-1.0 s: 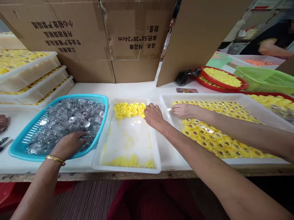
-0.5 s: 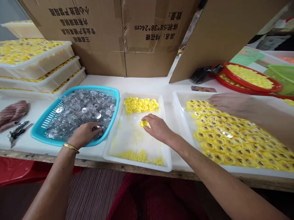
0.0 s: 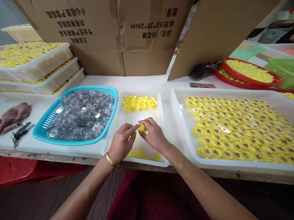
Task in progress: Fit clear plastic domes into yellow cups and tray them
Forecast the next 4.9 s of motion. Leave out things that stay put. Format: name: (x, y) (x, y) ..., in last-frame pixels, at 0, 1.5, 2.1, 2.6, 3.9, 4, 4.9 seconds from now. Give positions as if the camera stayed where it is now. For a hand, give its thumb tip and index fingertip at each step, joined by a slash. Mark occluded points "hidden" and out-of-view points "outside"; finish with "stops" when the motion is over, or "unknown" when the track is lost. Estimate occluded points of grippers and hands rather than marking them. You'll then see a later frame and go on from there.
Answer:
clear plastic dome: hidden hidden hidden hidden hidden (98, 113) (132, 122)
left hand: (133, 131)/(139, 125) (140, 123)/(138, 123) (139, 120)/(137, 120) (140, 119)/(139, 119) (98, 115)/(98, 116) (98, 112)/(101, 112) (134, 122)/(132, 117)
right hand: (140, 130)/(137, 123) (141, 129)/(137, 120) (142, 128)/(138, 121) (143, 126)/(141, 118) (138, 130)/(138, 123) (137, 130)/(138, 124) (140, 127)/(140, 120)

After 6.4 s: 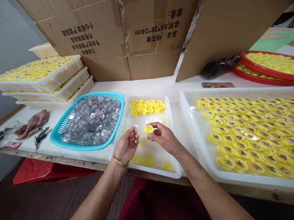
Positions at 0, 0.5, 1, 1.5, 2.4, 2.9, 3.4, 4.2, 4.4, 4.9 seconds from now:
clear plastic dome: (136, 128) (138, 130) (140, 131) (143, 130) (147, 130) stops
left hand: (133, 128)/(134, 128) (135, 129)/(136, 128) (139, 128)/(141, 127) (141, 129)/(144, 125) (150, 127)/(148, 126) (150, 126)/(147, 126) (151, 126)/(146, 127) (150, 129)/(147, 130) (149, 129)/(147, 130) (149, 128)/(146, 128)
right hand: (147, 134)/(147, 126) (146, 134)/(147, 126) (147, 133)/(146, 126) (147, 134)/(145, 126) (150, 129)/(144, 128) (147, 133)/(144, 126) (147, 131)/(144, 127) (147, 131)/(144, 132) (147, 132)/(144, 131) (149, 131)/(146, 122)

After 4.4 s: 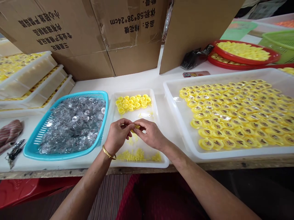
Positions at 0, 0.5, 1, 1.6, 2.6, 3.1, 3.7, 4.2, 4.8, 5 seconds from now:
left hand: (135, 125)/(134, 126) (135, 123)/(133, 124) (136, 121)/(135, 123) (136, 127)/(133, 121) (137, 128)/(135, 121) (137, 127)/(135, 119) (137, 127)/(135, 120) (139, 126)/(136, 122) (139, 127)/(138, 123) (140, 128)/(140, 121)
right hand: (133, 128)/(131, 127) (135, 127)/(132, 118) (138, 124)/(136, 112) (137, 128)/(133, 121) (133, 129)/(131, 120) (134, 127)/(134, 121) (135, 127)/(135, 121) (137, 127)/(136, 121) (136, 123)/(135, 119) (136, 123)/(134, 120)

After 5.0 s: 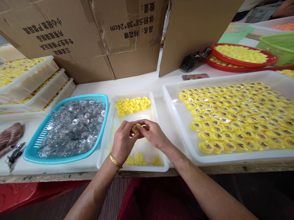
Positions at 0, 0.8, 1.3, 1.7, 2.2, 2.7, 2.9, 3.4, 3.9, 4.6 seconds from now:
left hand: (139, 131)/(139, 124) (135, 129)/(132, 130) (133, 130)/(134, 130) (132, 130)/(131, 131) (132, 130)/(132, 133) (132, 131)/(130, 133) (132, 131)/(131, 132) (133, 129)/(133, 129) (137, 129)/(138, 126) (130, 128)/(134, 123)
right hand: (135, 126)/(134, 123) (134, 129)/(133, 121) (133, 129)/(131, 120) (132, 132)/(128, 122) (131, 133)/(127, 124) (129, 136)/(124, 128) (129, 136)/(124, 129) (132, 132)/(128, 125) (135, 128)/(134, 124) (133, 133)/(132, 122)

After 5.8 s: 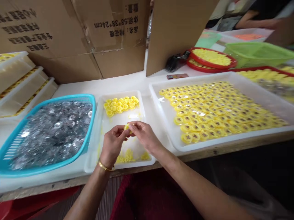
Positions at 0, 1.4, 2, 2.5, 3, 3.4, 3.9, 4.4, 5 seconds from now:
yellow plastic cup: (127, 128) (175, 117) hidden hidden hidden hidden hidden hidden hidden
clear plastic dome: (127, 127) (175, 117) hidden hidden hidden hidden hidden hidden hidden
left hand: (130, 128)/(129, 128) (129, 138)/(128, 136) (131, 139)/(130, 138) (132, 140)/(131, 139) (133, 141)/(132, 140) (133, 141)/(132, 140) (132, 141)/(133, 140) (131, 139)/(134, 139) (112, 143)/(117, 141)
right hand: (128, 124)/(126, 125) (174, 119)/(173, 119) (180, 117)/(179, 117) (174, 112)/(171, 112) (187, 128)/(186, 129) (181, 123)/(180, 123) (180, 116)/(178, 118) (156, 108)/(155, 109) (126, 109)/(125, 107)

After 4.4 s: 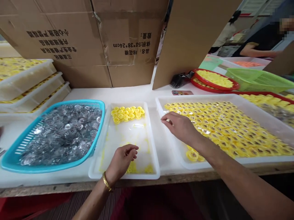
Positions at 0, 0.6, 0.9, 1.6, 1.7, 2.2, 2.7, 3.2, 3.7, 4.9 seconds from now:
yellow plastic cup: hidden (133, 116) (133, 132) (127, 140) (127, 139) (129, 137) (129, 135) (131, 136) (132, 134) (129, 130)
clear plastic dome: hidden hidden hidden hidden hidden (85, 129) (119, 137) (124, 136) (124, 138) (129, 130)
left hand: (138, 149)/(140, 149) (120, 150)/(124, 149) (113, 143)/(119, 141) (92, 127)/(95, 126) (89, 128)/(92, 125) (88, 127)/(88, 128) (119, 135)/(120, 134) (124, 136)/(124, 134) (123, 137)/(122, 135) (130, 131)/(126, 132)
right hand: (163, 121)/(162, 122) (133, 119)/(133, 116) (133, 132)/(134, 129) (126, 143)/(128, 138) (126, 143)/(127, 137) (128, 139)/(129, 135) (124, 139)/(130, 132) (126, 139)/(129, 133) (128, 138)/(129, 131) (131, 130)/(129, 128)

